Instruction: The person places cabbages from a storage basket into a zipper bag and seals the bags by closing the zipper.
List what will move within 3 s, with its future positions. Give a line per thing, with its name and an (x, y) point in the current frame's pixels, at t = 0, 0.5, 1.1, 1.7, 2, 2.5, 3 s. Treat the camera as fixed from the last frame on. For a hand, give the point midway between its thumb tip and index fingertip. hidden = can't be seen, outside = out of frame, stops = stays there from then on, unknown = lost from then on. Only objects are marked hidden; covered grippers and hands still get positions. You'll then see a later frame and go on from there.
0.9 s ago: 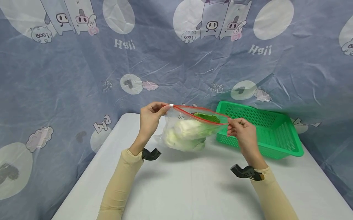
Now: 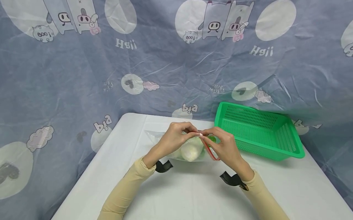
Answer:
clear red-zipper bag of cabbages: (190, 147) (189, 148) (191, 150) (194, 151) (191, 146) (182, 130) hidden
left hand: (203, 135) (200, 133) (201, 133) (203, 135) (192, 125) (161, 102) unknown
right hand: (205, 137) (203, 136) (204, 137) (206, 139) (209, 139) (225, 132) unknown

